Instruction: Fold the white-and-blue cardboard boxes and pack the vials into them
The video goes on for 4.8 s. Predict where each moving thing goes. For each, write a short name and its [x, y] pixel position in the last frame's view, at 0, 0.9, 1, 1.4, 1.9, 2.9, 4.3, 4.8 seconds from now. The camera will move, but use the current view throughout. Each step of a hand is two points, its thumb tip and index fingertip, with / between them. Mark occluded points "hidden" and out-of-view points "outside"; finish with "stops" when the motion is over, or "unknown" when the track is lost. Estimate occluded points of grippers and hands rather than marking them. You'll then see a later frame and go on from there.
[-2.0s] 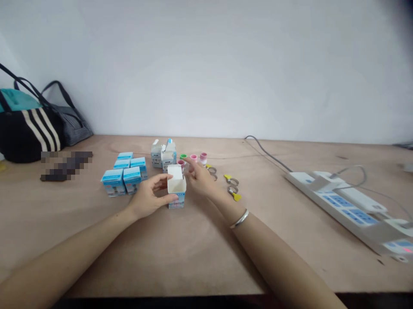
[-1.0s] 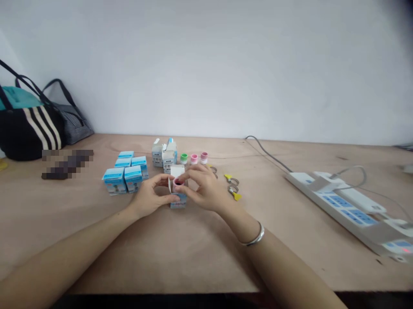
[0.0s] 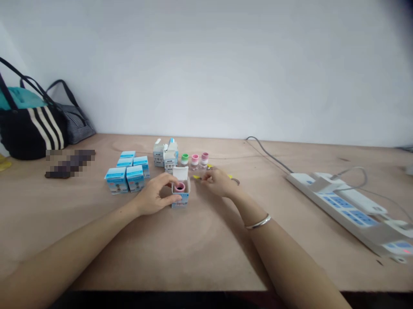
white-and-blue cardboard box: [181, 193] [180, 196] [180, 196] [181, 195] [181, 194] [177, 190] [152, 172] [152, 172]
white-and-blue cardboard box: [170, 159] [170, 159] [170, 159] [170, 159] [170, 159] [170, 159] [185, 191] [183, 195]
metal hose clamp with yellow key: [201, 178] [183, 183] [182, 182] [185, 186] hidden hidden hidden hidden
left hand: [179, 195]/[179, 183] [180, 195]/[175, 187] [180, 195]/[175, 187] [180, 196]/[175, 182] [178, 195]/[175, 186] [177, 191]/[176, 181] [171, 181]/[177, 185] [175, 200]/[174, 190]
right hand: [204, 180]/[205, 182] [186, 183]/[185, 179] [184, 182]/[180, 174] [190, 174]/[190, 175] [186, 181]/[184, 172] [182, 193]/[183, 185] [184, 193]/[185, 177] [190, 175]/[198, 184]

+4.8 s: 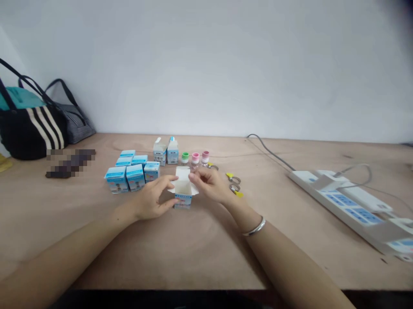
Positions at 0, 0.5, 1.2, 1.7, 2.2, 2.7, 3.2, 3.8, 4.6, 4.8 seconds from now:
clear vial with light pink cap: [196, 160] [197, 161] [188, 179] [183, 189] [183, 189] [184, 189] [184, 189] [183, 188] [182, 188] hidden
metal hose clamp with yellow key: [236, 191] [236, 191] [236, 191] [236, 191] [236, 191] [236, 191] [197, 171] [190, 176] hidden hidden
left hand: [175, 199]/[175, 189] [177, 201]/[176, 190] [176, 200]/[176, 190] [176, 200]/[175, 190] [176, 200]/[176, 190] [176, 200]/[176, 190] [176, 200]/[184, 187] [177, 200]/[184, 185] [176, 197]/[175, 183] [178, 197]/[179, 188]
right hand: [191, 174]/[199, 182] [197, 164]/[197, 160] [193, 178]/[198, 177] [198, 171]/[200, 172] [211, 172]/[212, 175] [208, 172]/[209, 173] [198, 174]/[203, 178] [193, 174]/[198, 179] [193, 180]/[193, 171] [190, 183]/[186, 174]

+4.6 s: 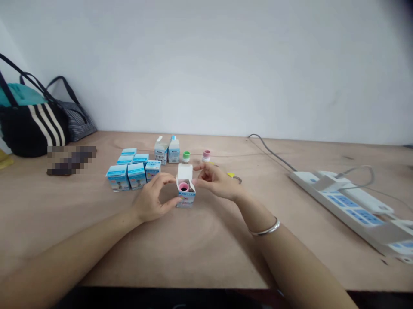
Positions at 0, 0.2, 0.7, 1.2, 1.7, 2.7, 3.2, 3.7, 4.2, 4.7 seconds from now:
white-and-blue cardboard box: [186, 195] [187, 194] [186, 195] [185, 195] [186, 191] [165, 166] [156, 156] stops
white-and-blue cardboard box: [161, 151] [161, 151] [161, 151] [161, 151] [161, 151] [161, 151] [160, 142] [184, 175] [188, 187] [187, 186]
left hand: [177, 197]/[176, 182] [179, 196]/[180, 188] stops
right hand: [194, 180]/[194, 171] [191, 183]/[187, 174] [189, 189]/[188, 183] [188, 191]/[187, 190] [188, 184]/[190, 179] [187, 183]/[189, 181] [185, 186]/[188, 183] [191, 175]/[193, 162] [196, 176]/[193, 172] [208, 156]/[208, 153]

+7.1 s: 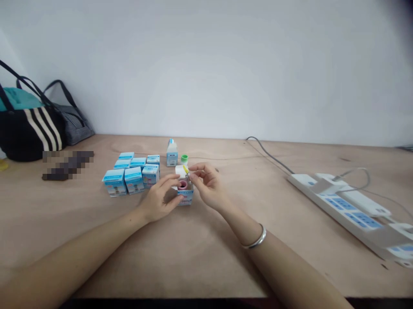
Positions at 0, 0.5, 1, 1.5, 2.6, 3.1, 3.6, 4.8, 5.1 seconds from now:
white-and-blue cardboard box: [185, 194] [184, 194] [185, 195] [184, 194] [185, 193] [184, 193] [184, 191] [162, 169] [161, 169]
white-and-blue cardboard box: [172, 154] [172, 154] [172, 154] [172, 154] [172, 154] [172, 154] [172, 154] [177, 135] [180, 172]
left hand: [180, 195]/[182, 184] [180, 195]/[182, 185] [180, 195]/[182, 184] [180, 195]/[182, 185] [179, 194]/[174, 182] [179, 193]/[180, 180] [182, 195]/[184, 184] [165, 188]/[172, 175] [176, 194]/[178, 175]
right hand: [191, 174]/[191, 171] [186, 177]/[182, 171] [187, 183]/[187, 175] [186, 181]/[183, 178] [187, 187]/[186, 183] [188, 187]/[186, 187] [185, 202]/[185, 188] [180, 139]/[179, 138] [184, 169]/[185, 174]

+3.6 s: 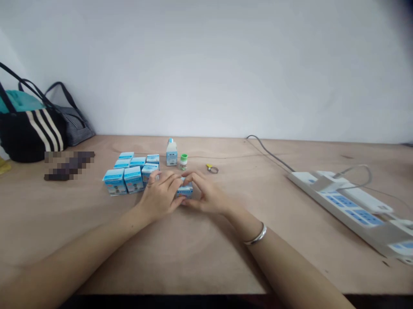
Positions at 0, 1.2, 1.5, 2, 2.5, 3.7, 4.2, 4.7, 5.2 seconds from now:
white-and-blue cardboard box: [185, 190] [162, 168] stops
white-and-blue cardboard box: [172, 154] [177, 134] [179, 171] [180, 189] stops
clear vial with green cap: [183, 161] [183, 161] [183, 161] [183, 161] [195, 152] [182, 184] [182, 183] stops
metal hose clamp with yellow key: [212, 169] [212, 169] [212, 169] [212, 169] hidden [212, 169] [179, 174] [184, 174] [186, 184]
left hand: [182, 193]/[184, 183] [166, 187]/[172, 173] [176, 193]/[178, 174] [179, 198]/[176, 176] [180, 199]/[175, 175] [179, 198]/[175, 176] [180, 197]/[175, 176] [180, 198]/[176, 185] [180, 198]/[178, 184]
right hand: [185, 200]/[185, 186] [180, 138]/[179, 138] [184, 168]/[185, 173] [192, 163]/[187, 154] [200, 157]/[205, 154] [215, 170]/[214, 173] [191, 171]/[191, 174] [189, 167]/[192, 174] [181, 170]/[183, 172]

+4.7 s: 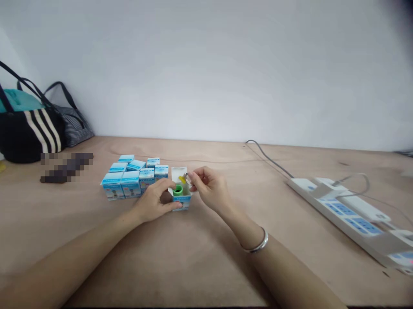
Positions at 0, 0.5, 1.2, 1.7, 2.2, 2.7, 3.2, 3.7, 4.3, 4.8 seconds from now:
white-and-blue cardboard box: [147, 179] [147, 179] [147, 179] [147, 179] [147, 179] [147, 179] [147, 179] [146, 180] [187, 171] [184, 169]
white-and-blue cardboard box: [153, 162] [153, 162] [153, 162] [153, 162] [153, 162] [153, 162] [153, 162] [151, 163] [184, 157] [181, 154]
white-and-blue cardboard box: [161, 173] [161, 173] [161, 173] [161, 173] [161, 173] [161, 173] [162, 175] [160, 175] [195, 169] [195, 167]
white-and-blue cardboard box: [181, 197] [182, 198] [182, 198] [182, 197] [182, 195] [177, 166] [167, 164] [161, 162] [192, 157] [192, 155]
white-and-blue cardboard box: [113, 185] [113, 185] [113, 185] [113, 185] [113, 185] [113, 185] [120, 180] [118, 184] [159, 173] [158, 169]
white-and-blue cardboard box: [131, 184] [131, 184] [131, 184] [131, 184] [131, 184] [131, 184] [130, 182] [132, 183] [174, 172] [172, 169]
white-and-blue cardboard box: [136, 165] [136, 165] [136, 165] [136, 165] [136, 165] [136, 165] [136, 165] [137, 165] [173, 158] [168, 155]
white-and-blue cardboard box: [118, 167] [118, 167] [118, 167] [118, 167] [118, 167] [118, 167] [124, 166] [121, 167] [162, 159] [157, 155]
white-and-blue cardboard box: [126, 159] [126, 159] [126, 159] [126, 159] [126, 159] [126, 159] [126, 159] [127, 157] [163, 152] [161, 149]
metal hose clamp with yellow key: [185, 179] [186, 190] hidden hidden hidden hidden hidden hidden hidden hidden
left hand: [180, 203]/[176, 190] [180, 204]/[177, 189] [180, 203]/[176, 184] [178, 200]/[173, 185] [178, 201]/[175, 186] [174, 196]/[175, 189] [133, 195]/[134, 151] [120, 194]/[134, 155] [169, 179]/[168, 152] [162, 175]/[155, 148]
right hand: [190, 173]/[192, 179] [182, 175]/[184, 177] [190, 178]/[189, 177] [185, 188]/[184, 186] [182, 209]/[181, 188] [178, 170]/[180, 155] [160, 184]/[168, 150] [151, 194]/[152, 158] [185, 179]/[186, 154] [188, 160]/[193, 154]

